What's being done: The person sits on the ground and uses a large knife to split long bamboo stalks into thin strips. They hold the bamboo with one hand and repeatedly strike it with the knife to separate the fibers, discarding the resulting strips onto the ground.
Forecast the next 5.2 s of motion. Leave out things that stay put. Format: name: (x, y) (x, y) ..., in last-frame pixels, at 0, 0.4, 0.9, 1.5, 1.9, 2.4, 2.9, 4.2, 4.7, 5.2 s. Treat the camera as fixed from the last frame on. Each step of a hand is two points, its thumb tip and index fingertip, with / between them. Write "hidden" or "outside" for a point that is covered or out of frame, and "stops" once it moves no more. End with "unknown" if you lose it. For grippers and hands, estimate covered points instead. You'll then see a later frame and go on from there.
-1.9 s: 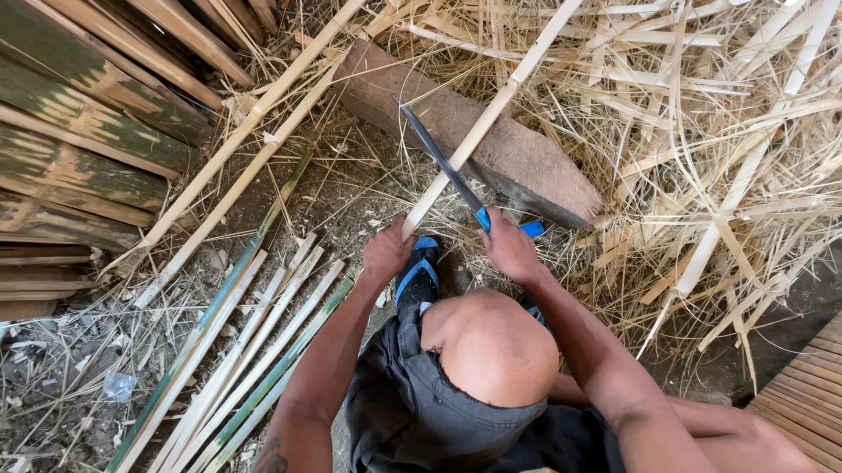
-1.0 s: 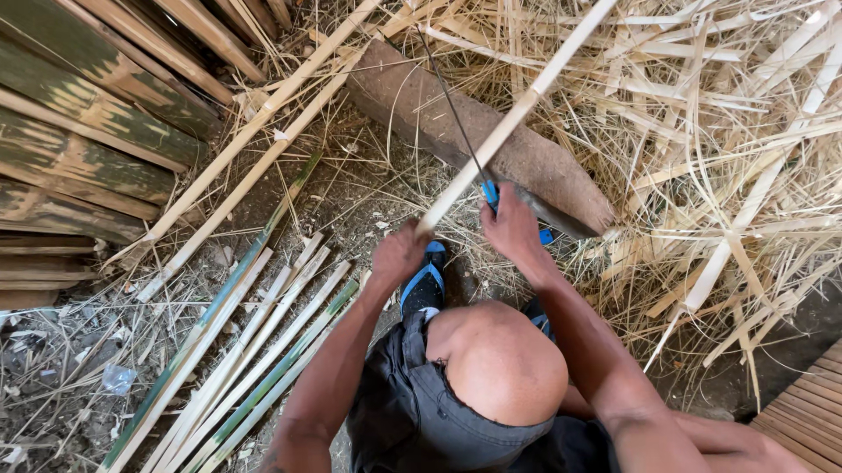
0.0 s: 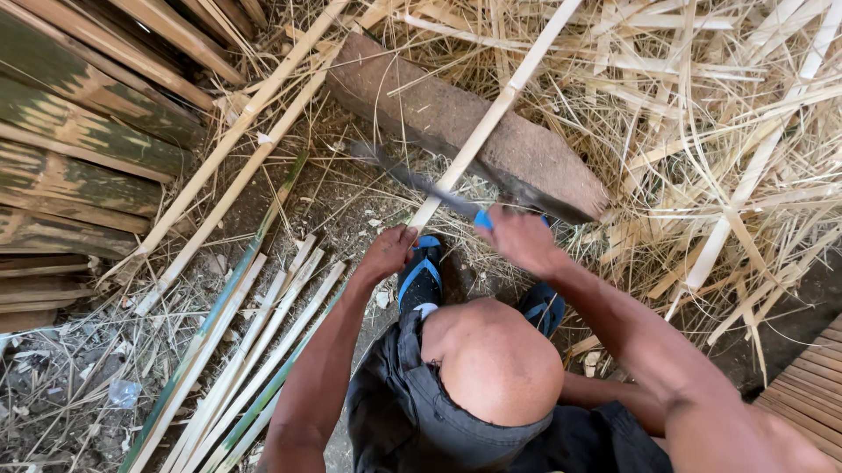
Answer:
large knife with blue handle: (434, 192) (429, 209) (434, 233) (431, 192) (464, 160) (488, 115) (449, 199) (487, 154) (497, 138) (487, 154)
long bamboo strip with green back: (492, 118) (486, 132) (463, 158) (453, 166) (464, 158) (466, 156) (433, 203) (404, 236) (405, 240) (411, 243)
left hand: (413, 228)/(413, 247) (433, 246)/(404, 239) (394, 278)/(372, 269) (373, 291)/(354, 285) (377, 294)/(354, 288) (408, 265)/(389, 254) (405, 254)/(396, 242) (381, 293)/(377, 281) (401, 276)/(393, 280) (407, 280)/(392, 269)
right hand: (478, 228)/(498, 221) (471, 240)/(492, 231) (478, 247)/(501, 231) (473, 237)/(495, 227) (501, 208)/(526, 199) (517, 177)/(541, 175) (498, 214)/(514, 214) (522, 194)/(548, 186) (519, 213)/(535, 205) (527, 197)/(550, 200)

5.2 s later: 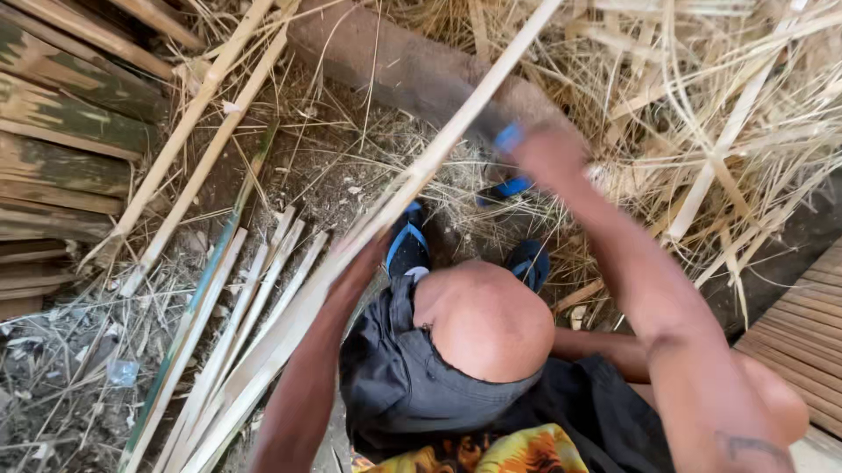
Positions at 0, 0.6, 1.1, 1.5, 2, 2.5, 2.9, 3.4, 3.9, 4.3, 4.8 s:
large knife with blue handle: (463, 110) (516, 79) (510, 86) (470, 107) (411, 185) (499, 95) (497, 95) (483, 96) (513, 89) (516, 92) (471, 106)
long bamboo strip with green back: (392, 208) (380, 233) (425, 180) (399, 213) (397, 216) (382, 239) (373, 232) (382, 228) (380, 239) (372, 233) (390, 215)
left hand: (390, 244)/(374, 235) (359, 284)/(335, 265) (442, 182)/(422, 157) (400, 235)/(382, 216) (397, 240)/(378, 226) (357, 279)/(343, 267) (439, 195)/(407, 158) (374, 256)/(352, 246) (374, 276)/(351, 244) (443, 191)/(414, 167) (394, 225)/(378, 216)
right hand: (506, 153)/(529, 155) (543, 144)/(567, 142) (525, 151)/(546, 145) (503, 162)/(519, 157) (461, 218)/(485, 213) (532, 141)/(558, 140) (527, 147)/(548, 146) (514, 156)/(545, 138) (544, 142)/(568, 143) (542, 152)/(563, 134) (502, 151)/(526, 157)

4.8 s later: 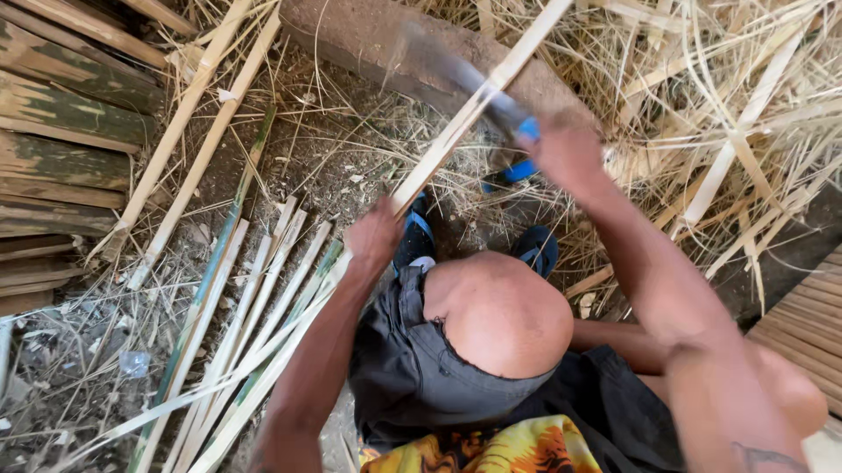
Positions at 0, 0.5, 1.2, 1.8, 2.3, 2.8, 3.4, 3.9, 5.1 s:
large knife with blue handle: (482, 92) (446, 124) (474, 111) (433, 152) (505, 88) (521, 87) (492, 121) (513, 99) (471, 116)
long bamboo strip with green back: (397, 205) (392, 201) (380, 224) (414, 195) (393, 226) (435, 195) (425, 223) (401, 232) (421, 202)
thin pale bamboo sliver: hidden hidden hidden hidden hidden (324, 265) (336, 278) (326, 284) (339, 259)
left hand: (402, 215)/(385, 206) (392, 221)/(374, 203) (379, 274)/(344, 249) (421, 201)/(405, 187) (364, 264)/(352, 255) (439, 203)/(409, 180) (416, 239)/(396, 222) (389, 253)/(371, 236) (425, 196)/(409, 196)
right hand: (514, 139)/(538, 145) (484, 191)/(514, 165) (515, 154)/(542, 147) (502, 180)/(518, 160) (538, 161)/(555, 150) (551, 146)/(577, 146) (531, 174)/(548, 180) (545, 161)/(560, 153) (501, 169)/(532, 155)

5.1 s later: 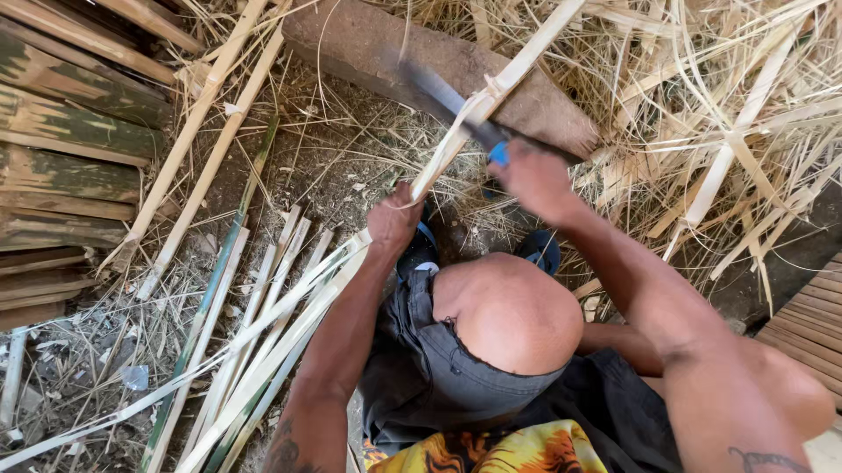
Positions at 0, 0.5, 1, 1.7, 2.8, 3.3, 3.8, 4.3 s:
large knife with blue handle: (460, 113) (522, 94) (706, 30) (542, 88) (454, 60) (532, 12) (541, 57) (502, 81)
long bamboo strip with green back: (410, 200) (392, 233) (378, 250) (428, 188) stops
thin pale bamboo sliver: (335, 260) (331, 289) (383, 238) (394, 202) (446, 152) (368, 189) (380, 174) (369, 199)
left hand: (420, 195)/(404, 196) (398, 245)/(381, 243) (376, 259)/(359, 252) (410, 191)/(400, 190) (494, 92)/(482, 66) (362, 201)/(351, 188) (444, 107)/(441, 85) (441, 106)/(424, 93)
right hand: (493, 164)/(524, 150) (536, 133)/(557, 115) (675, 71)/(689, 88) (547, 157)/(537, 163) (452, 170)/(458, 166) (492, 74)/(497, 76) (522, 148)/(524, 137) (512, 171)/(518, 159)

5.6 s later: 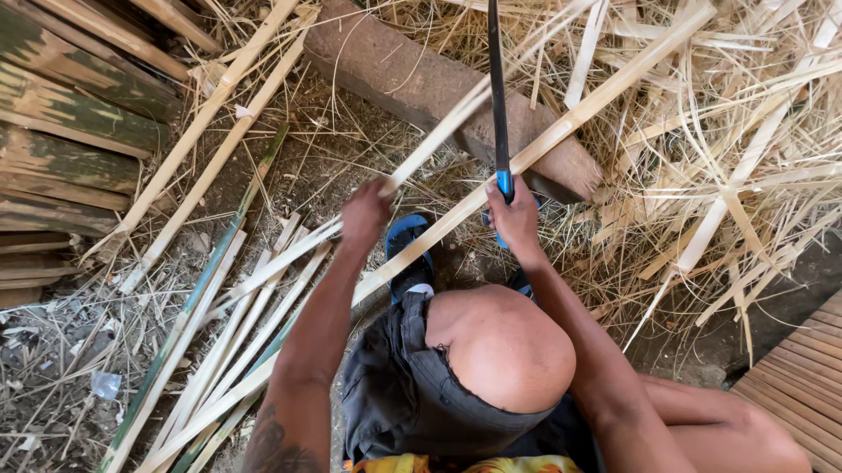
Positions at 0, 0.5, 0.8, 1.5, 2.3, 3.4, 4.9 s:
large knife with blue handle: (499, 105) (490, 138) (509, 167) (575, 145) (522, 147) (453, 201) (463, 214)
long bamboo strip with green back: (428, 239) (428, 239) (428, 239) (431, 236) (425, 230) stops
thin pale bamboo sliver: (395, 180) (428, 156) (446, 92) hidden hidden hidden hidden
left hand: (391, 198)/(383, 184) (459, 151)/(446, 133) (504, 102)/(526, 69) (417, 256)/(413, 247) (417, 242)/(412, 231) (428, 218)/(425, 229) (416, 236)/(413, 216)
right hand: (489, 187)/(494, 187) (508, 203)/(518, 209) (514, 217)/(518, 223) (572, 219)/(579, 217) (557, 200)/(585, 200) (502, 245)/(527, 243) (528, 228)/(545, 221)

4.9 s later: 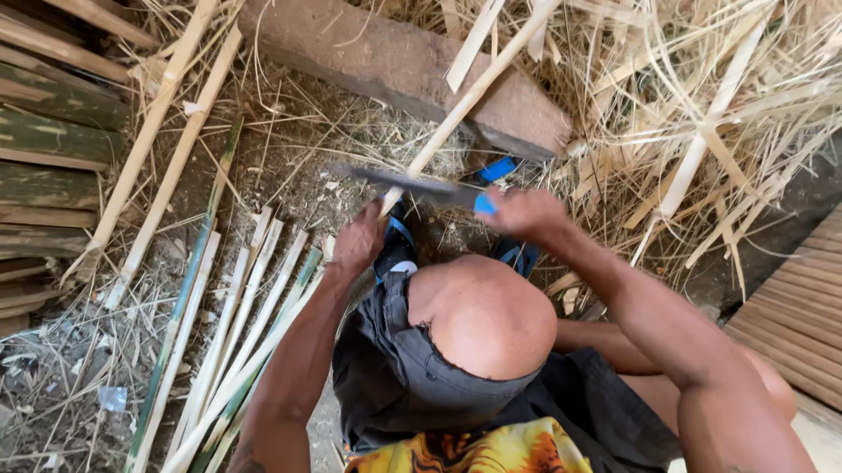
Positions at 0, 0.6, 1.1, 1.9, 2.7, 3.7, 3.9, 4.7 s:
large knife with blue handle: (428, 188) (641, 41) (422, 149) (519, 73) (444, 96) (478, 9) (449, 38) (446, 116)
long bamboo strip with green back: (387, 206) (368, 227) (391, 194) (362, 216) (312, 247) (223, 256) (159, 209) (287, 16)
left hand: (384, 216)/(378, 196) (355, 250)/(350, 238) (396, 195)/(388, 194) (356, 227)/(352, 217) (390, 199)/(402, 204) (380, 146)/(345, 106) (342, 145)/(294, 85) (327, 162)/(311, 137)
right hand: (494, 194)/(511, 185) (634, 82)/(635, 108) (468, 199)/(490, 195) (540, 134)/(555, 138) (486, 154)/(512, 148) (525, 105)/(532, 86) (498, 132)/(502, 122) (455, 177)/(470, 172)

